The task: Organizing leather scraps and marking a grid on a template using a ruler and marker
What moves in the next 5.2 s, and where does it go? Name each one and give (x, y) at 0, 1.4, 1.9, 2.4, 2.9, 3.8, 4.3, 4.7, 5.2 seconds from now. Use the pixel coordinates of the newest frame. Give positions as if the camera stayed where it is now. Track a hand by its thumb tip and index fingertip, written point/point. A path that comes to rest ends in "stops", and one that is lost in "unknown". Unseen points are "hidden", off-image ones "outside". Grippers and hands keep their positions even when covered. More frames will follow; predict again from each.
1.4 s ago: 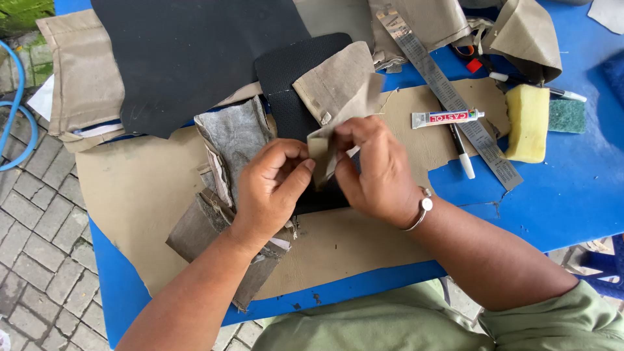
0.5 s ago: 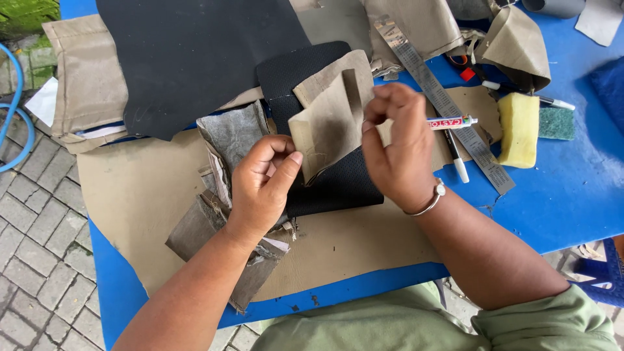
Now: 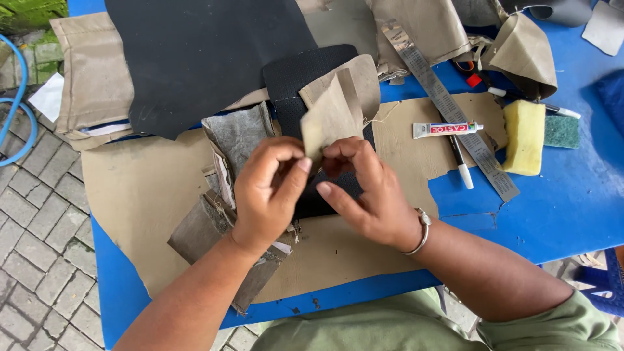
stitched beige leather piece: (335, 109) (329, 125) (332, 126) (331, 127) (331, 125) (332, 127) (331, 128) (340, 123) (335, 124)
left hand: (304, 155)/(304, 154) (309, 157)/(303, 158) (307, 170)/(300, 172) (323, 173)/(305, 153) (307, 178)/(308, 183) (296, 151)/(281, 160) (305, 171)/(289, 149) (316, 158)/(315, 149) (283, 160)/(278, 169)
right hand: (326, 185)/(330, 153) (332, 161)/(321, 153) (340, 157)/(333, 157) (342, 152)/(339, 153) (344, 156)/(339, 155) (343, 159)/(338, 151) (335, 156)/(335, 153) (336, 151)/(336, 151) (344, 139)/(345, 143)

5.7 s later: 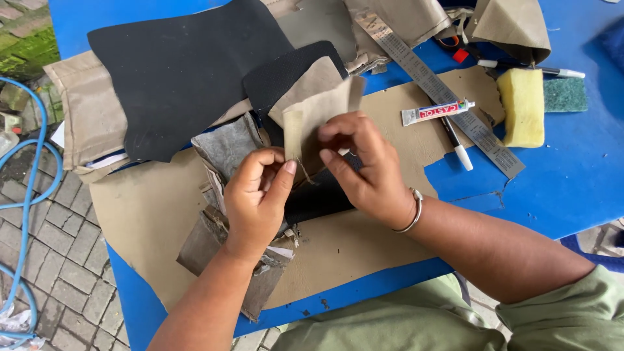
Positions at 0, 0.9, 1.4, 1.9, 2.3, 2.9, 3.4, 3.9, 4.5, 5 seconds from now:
stitched beige leather piece: (315, 117) (326, 109) (314, 117) (309, 110) (313, 109) (276, 125) (301, 111) (303, 109) (306, 109) (309, 110)
left hand: (292, 163)/(287, 163) (311, 171)/(309, 166) (300, 166)/(299, 167) (302, 167)/(298, 167) (315, 171)/(311, 170) (248, 159)/(245, 157) (288, 165)/(282, 167) (291, 165)/(289, 166) (295, 164)/(296, 164) (307, 171)/(305, 170)
right hand: (324, 150)/(323, 126) (317, 164)/(327, 135) (330, 156)/(335, 130) (315, 166)/(324, 133) (320, 163)/(323, 134) (311, 172)/(302, 158) (308, 162)/(306, 154) (307, 160)/(308, 155) (310, 155)/(311, 154) (320, 158)/(320, 158)

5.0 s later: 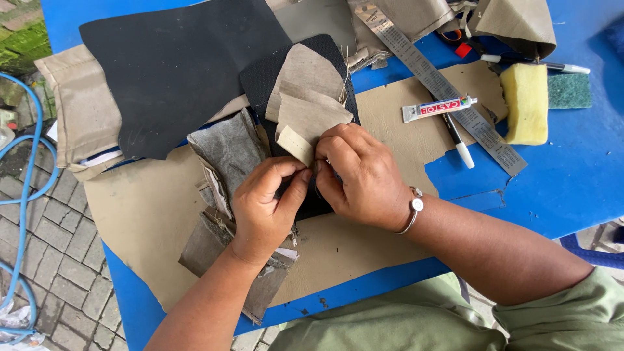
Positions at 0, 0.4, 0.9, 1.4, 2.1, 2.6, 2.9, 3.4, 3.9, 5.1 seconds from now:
stitched beige leather piece: (309, 107) (303, 113) (308, 108) (309, 109) (306, 116) (303, 114) (304, 115) (294, 108) (262, 125) (277, 117)
left hand: (307, 170)/(304, 169) (298, 167)/(297, 166) (306, 168)/(305, 166) (304, 169)/(302, 171) (297, 167)/(296, 171) (297, 168)/(293, 171) (302, 168)/(297, 172) (301, 180)/(296, 171) (301, 175)/(299, 157) (285, 170)/(284, 176)
right hand: (320, 157)/(320, 157) (323, 157)/(318, 149) (319, 162)/(321, 133) (324, 165)/(320, 140) (324, 170)/(314, 154) (314, 176)/(311, 149) (321, 168)/(319, 149) (309, 205)/(307, 159) (324, 152)/(324, 137) (323, 154)/(330, 128)

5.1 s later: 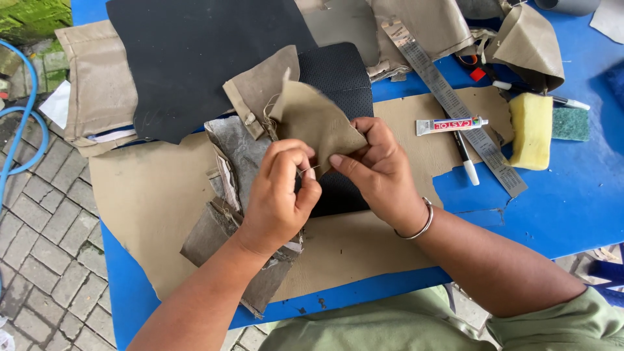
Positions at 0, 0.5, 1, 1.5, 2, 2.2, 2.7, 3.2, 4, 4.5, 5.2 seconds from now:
stitched beige leather piece: (304, 115) (308, 113) (305, 112) (320, 134) (321, 125) (322, 123) (329, 125) (313, 120) (310, 127) (331, 149) (300, 155)
left hand: (308, 167)/(307, 172) (317, 165)/(318, 161) (319, 167)/(314, 165) (303, 171)/(306, 175) (322, 165)/(319, 158) (320, 164)/(315, 160) (321, 180)/(298, 178) (308, 163)/(323, 159) (282, 143)/(292, 144) (322, 192)/(304, 132) (288, 146)/(281, 152)
right hand: (342, 156)/(352, 133) (336, 159)/(347, 131) (332, 163)/(341, 139) (330, 161)/(338, 136) (339, 158)/(347, 136) (341, 158)/(349, 138) (350, 142)/(355, 122) (325, 165)/(324, 146) (316, 177)/(310, 172) (361, 138)/(392, 116) (392, 120)/(345, 112)

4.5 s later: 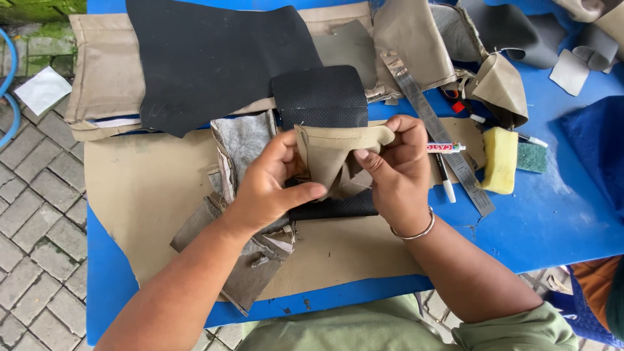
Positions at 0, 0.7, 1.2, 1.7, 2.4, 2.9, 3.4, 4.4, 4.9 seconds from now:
stitched beige leather piece: (336, 154) (305, 158) (322, 153) (319, 133) (320, 155) (326, 172) (331, 162) (322, 157) (323, 158)
left hand: (326, 191)/(313, 137) (295, 149)/(287, 154) (305, 153)/(290, 121) (340, 184)/(342, 147) (339, 155)/(322, 137) (333, 161)/(322, 166) (344, 138)/(328, 135) (327, 138)/(327, 126) (339, 139)/(337, 112)
right hand: (363, 147)/(391, 131) (393, 133)/(353, 122) (343, 155)/(348, 137) (351, 152)/(349, 144) (341, 152)/(349, 129) (349, 140)/(355, 140) (362, 133)/(362, 127) (352, 135)/(351, 129) (361, 129)/(355, 126)

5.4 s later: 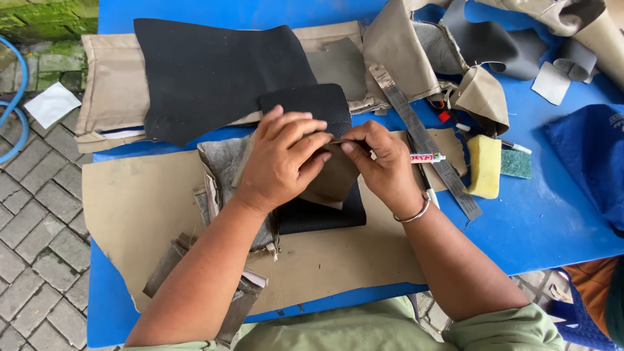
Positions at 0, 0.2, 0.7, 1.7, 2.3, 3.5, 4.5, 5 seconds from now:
stitched beige leather piece: (322, 174) (327, 154) (330, 175) (330, 177) (328, 170) (332, 119) (326, 116) (332, 119)
left hand: (333, 155)/(333, 137) (320, 140)/(318, 131) (326, 138)/(321, 141) (319, 138)/(317, 148) (319, 137)/(318, 149) (325, 147)/(343, 130) (327, 147)/(327, 152) (341, 163)/(340, 157)
right hand: (344, 144)/(344, 140) (344, 146)/(366, 106) (332, 153)/(345, 144) (329, 145)/(333, 136) (347, 137)/(348, 137) (357, 133)/(354, 134) (356, 140)/(328, 155) (354, 147)/(347, 144)

